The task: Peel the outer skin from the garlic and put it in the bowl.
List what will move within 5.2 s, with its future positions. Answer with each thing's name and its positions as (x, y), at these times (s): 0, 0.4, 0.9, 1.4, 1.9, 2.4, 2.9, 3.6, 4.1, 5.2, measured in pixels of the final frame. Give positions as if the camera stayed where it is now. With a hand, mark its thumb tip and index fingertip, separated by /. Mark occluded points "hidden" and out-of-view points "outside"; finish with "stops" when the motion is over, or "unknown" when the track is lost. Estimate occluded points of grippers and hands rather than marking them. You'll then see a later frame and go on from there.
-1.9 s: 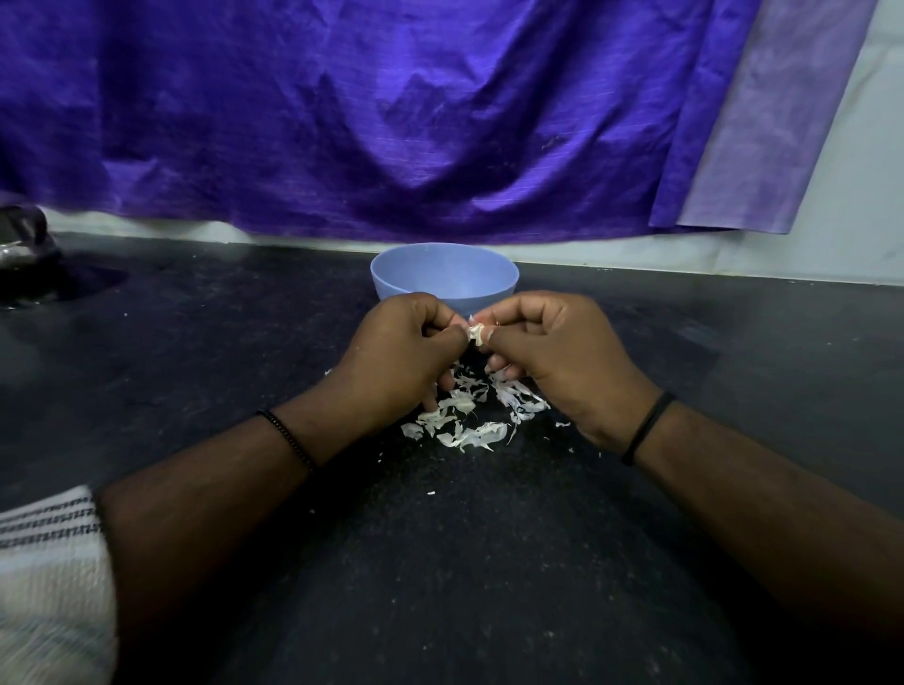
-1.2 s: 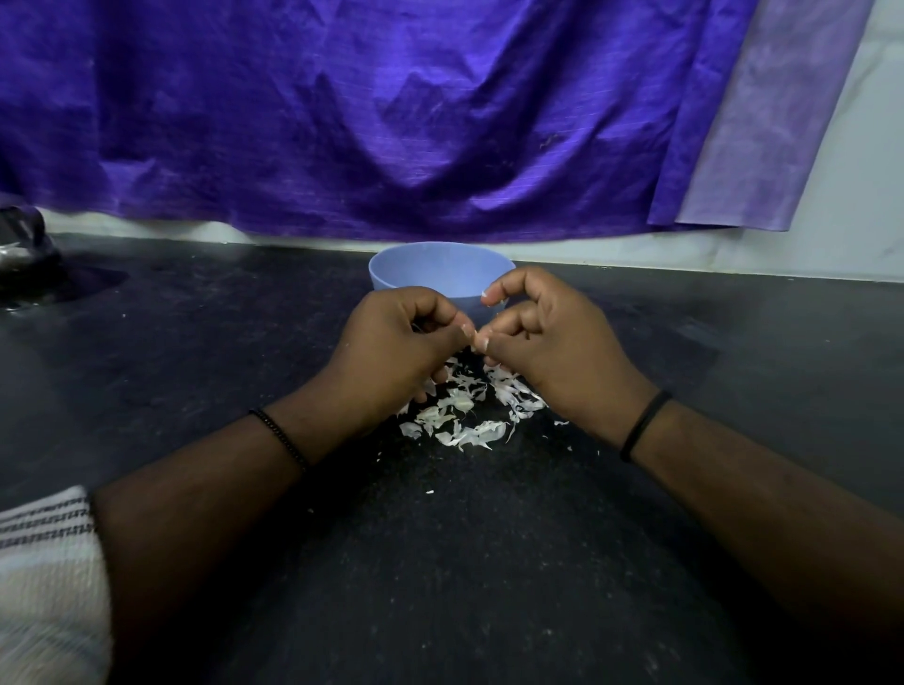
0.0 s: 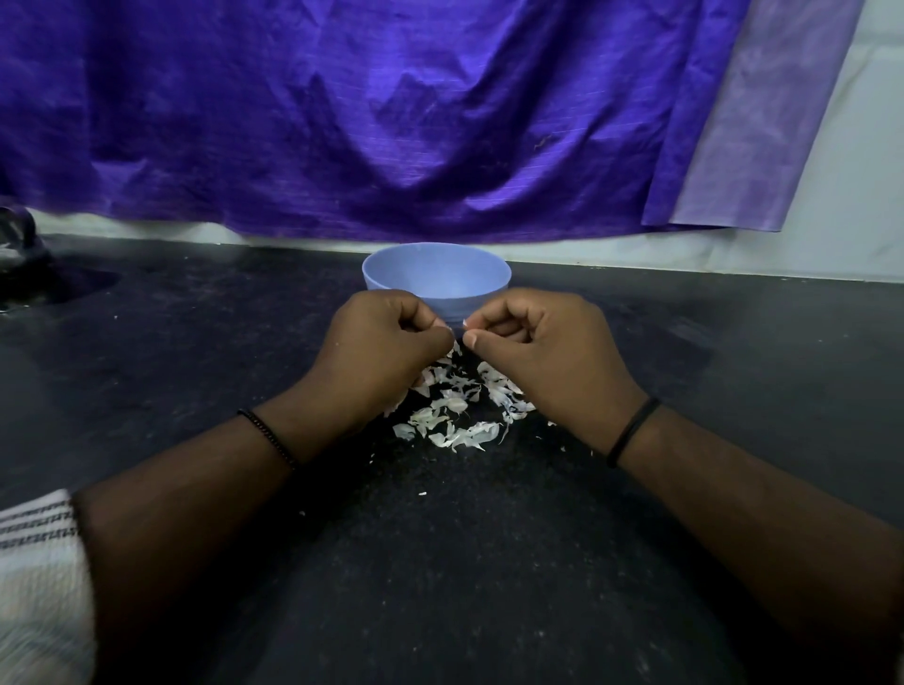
left hand: (444, 334)/(442, 346) (454, 350)/(460, 361) (444, 335)/(439, 352) (442, 326)/(431, 351) (456, 344)/(439, 367) (453, 345)/(446, 361) (430, 343)/(454, 342) (413, 321)/(398, 350) (435, 331)/(417, 356) (470, 349)/(467, 357)
right hand: (468, 334)/(468, 330) (479, 292)/(482, 291) (444, 263)/(433, 262) (463, 292)/(458, 270) (495, 354)/(495, 354) (502, 350)/(484, 348) (458, 394)/(457, 386) (495, 375)/(510, 377) (511, 365)/(518, 366) (499, 333)/(494, 342)

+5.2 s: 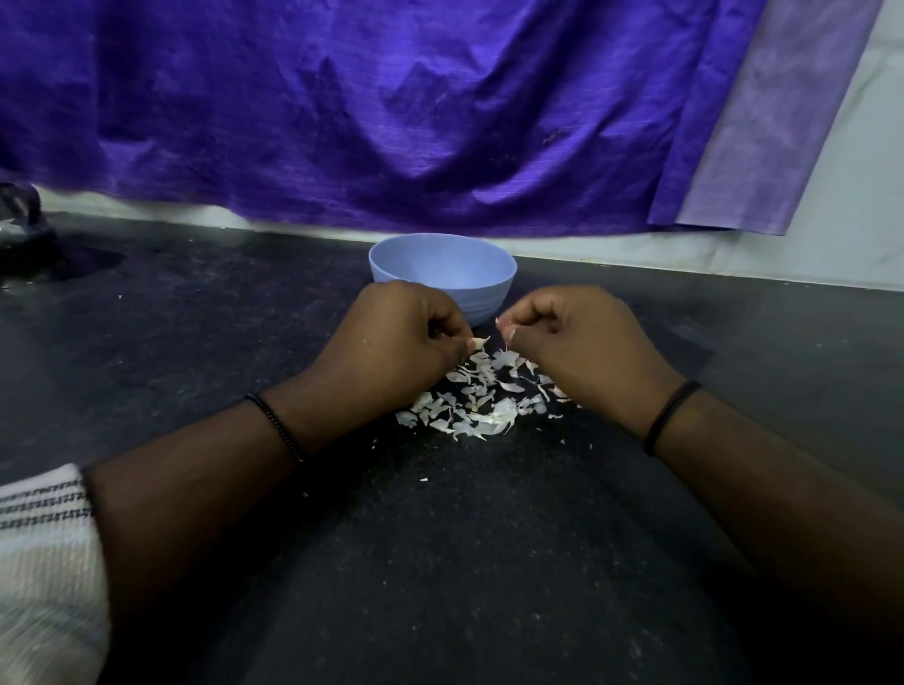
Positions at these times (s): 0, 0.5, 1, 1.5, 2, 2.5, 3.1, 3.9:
small garlic clove: (477, 343) (483, 348) (483, 337) (479, 307) (481, 309) (478, 317) (480, 324) (487, 324)
left hand: (474, 340)/(471, 348) (476, 347)/(476, 350) (478, 335)/(480, 341) (469, 316)/(472, 313) (472, 318)/(480, 317) (468, 318)/(469, 311) (467, 330)/(472, 332) (474, 325)/(482, 319)
right hand: (504, 326)/(498, 333) (490, 346)/(491, 354) (480, 338)/(488, 351) (496, 321)/(487, 326) (485, 312)/(485, 310) (484, 326)/(481, 314) (489, 314)/(485, 308) (494, 328)/(485, 326)

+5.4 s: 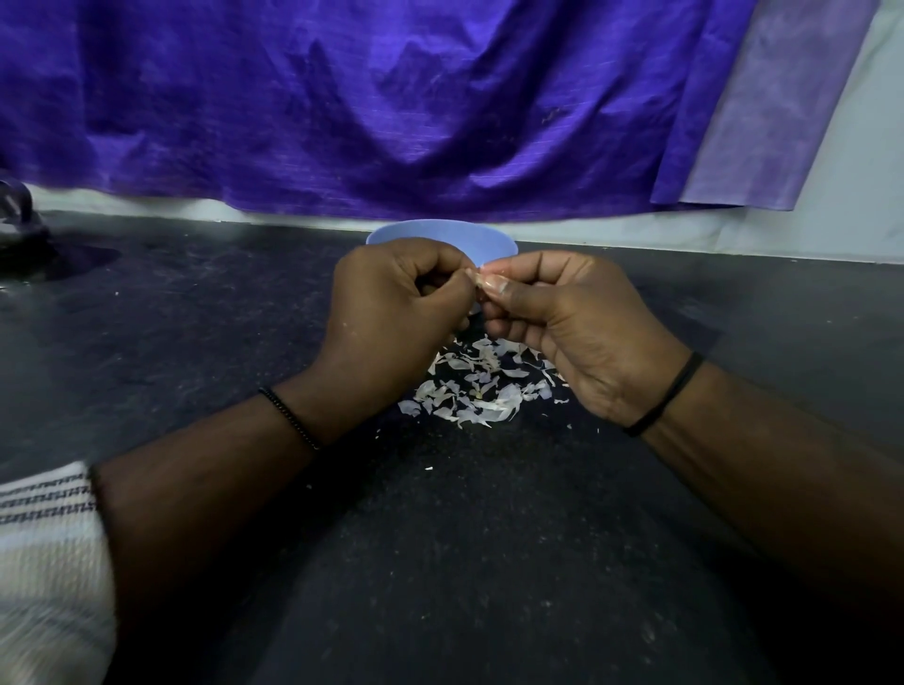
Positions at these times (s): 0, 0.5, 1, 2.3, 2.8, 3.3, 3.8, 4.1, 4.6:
small garlic clove: (477, 278) (479, 281) (479, 295) (487, 297) (480, 298) (476, 310) (476, 318) (477, 307) (481, 304)
left hand: (464, 269)/(477, 281) (463, 269)/(473, 282) (466, 272)/(472, 286) (475, 303)/(480, 304) (466, 298)/(468, 308) (461, 313)/(466, 319) (462, 320)/(466, 327) (463, 316)/(470, 324) (471, 307)/(475, 318)
right hand: (483, 291)/(478, 283) (479, 292)/(478, 273) (481, 307)/(497, 266) (493, 297)/(490, 291) (490, 299)/(483, 293) (483, 312)/(476, 302) (482, 323)/(475, 313) (484, 316)/(477, 307) (490, 308)/(481, 300)

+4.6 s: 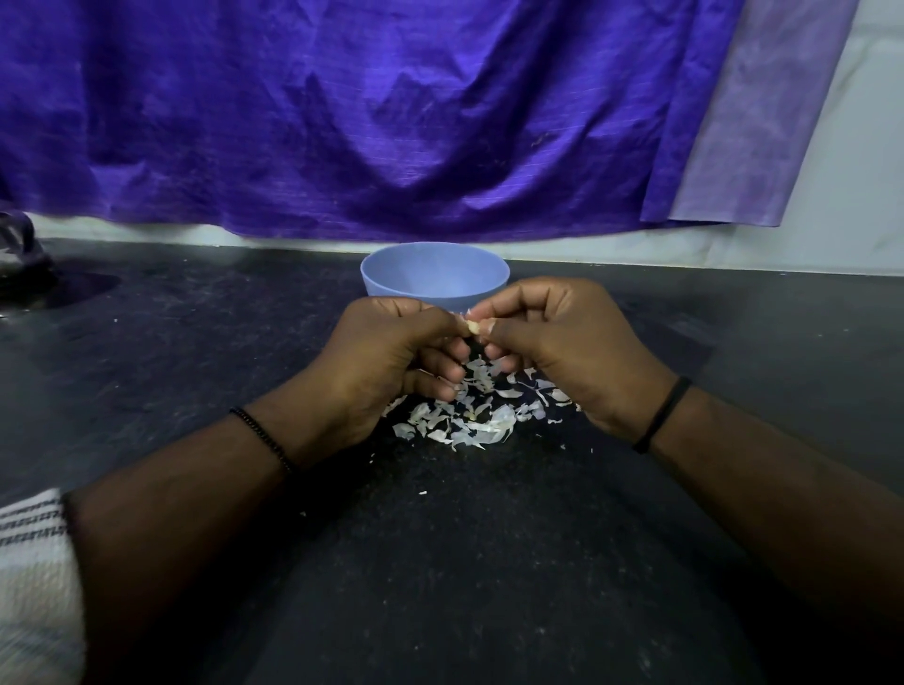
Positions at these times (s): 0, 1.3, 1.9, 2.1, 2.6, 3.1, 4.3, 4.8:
small garlic clove: (473, 326) (475, 344) (475, 345) (473, 340) (471, 332) (473, 326) (481, 319) (498, 298)
left hand: (463, 330)/(467, 340) (467, 349)/(473, 359) (462, 341)/(469, 354) (463, 338)/(473, 347) (459, 335)/(460, 347) (456, 327)/(459, 342) (451, 324)/(457, 338) (457, 359)/(456, 367)
right hand: (482, 330)/(473, 322) (478, 344)/(473, 345) (476, 345)/(473, 345) (481, 342)/(476, 341) (475, 342)/(468, 332) (479, 339)/(478, 319) (488, 322)/(476, 309) (501, 303)/(499, 295)

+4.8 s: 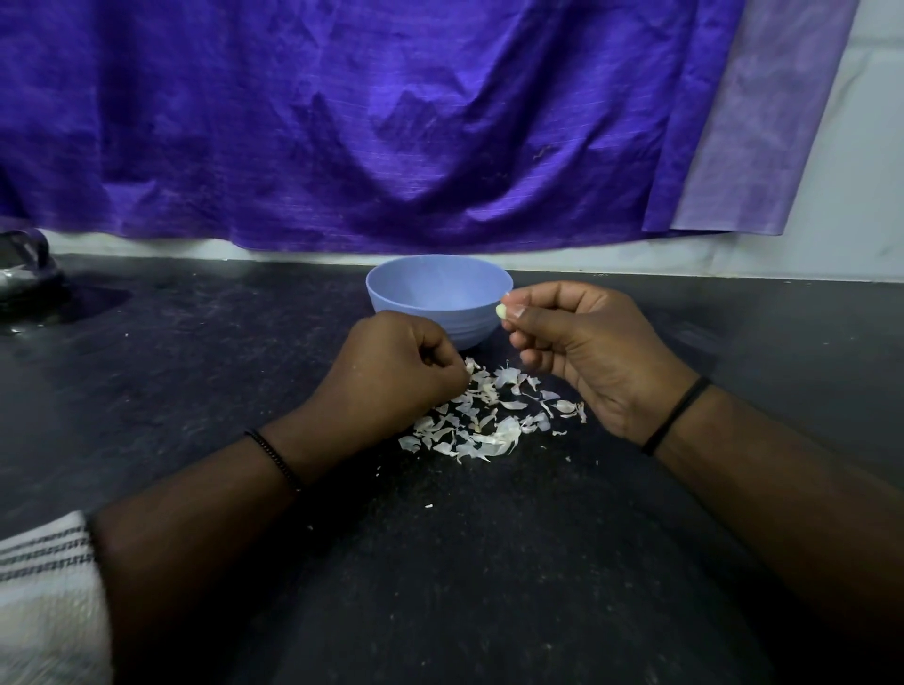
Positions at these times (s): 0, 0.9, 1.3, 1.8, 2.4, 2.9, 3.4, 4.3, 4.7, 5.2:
left hand: (462, 371)/(461, 380) (455, 340)/(440, 364) (436, 324)/(428, 366) (392, 282)/(401, 353) (391, 280)/(401, 341) (451, 331)/(440, 374) (484, 430)/(480, 406) (490, 375)/(482, 371) (468, 365)/(465, 369) (488, 366)/(480, 369)
right hand: (505, 316)/(502, 308) (488, 288)/(489, 318) (450, 407)/(459, 400) (404, 393)/(407, 394) (380, 413)/(388, 398) (477, 386)/(488, 375) (499, 394)/(507, 384) (489, 340)/(506, 360) (487, 350)/(484, 351) (486, 349)/(492, 344)

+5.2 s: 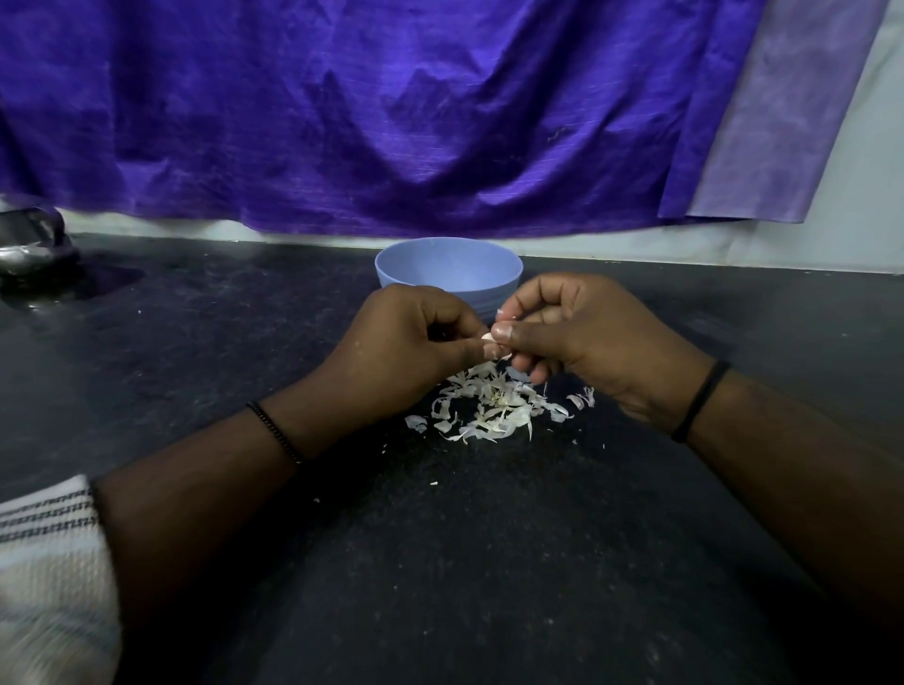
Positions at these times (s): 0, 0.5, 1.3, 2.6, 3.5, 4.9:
slender garlic clove: (490, 338) (483, 338) (495, 327) (479, 314) (477, 300) (489, 293)
left hand: (496, 347)/(488, 350) (480, 343)/(477, 348) (478, 327)/(484, 316) (466, 321)/(471, 325) (455, 302)/(463, 315) (477, 301)/(486, 296)
right hand: (495, 330)/(500, 325) (488, 327)/(498, 340) (505, 318)/(506, 334) (493, 312)/(478, 318) (495, 302)/(496, 267) (497, 298)/(490, 281)

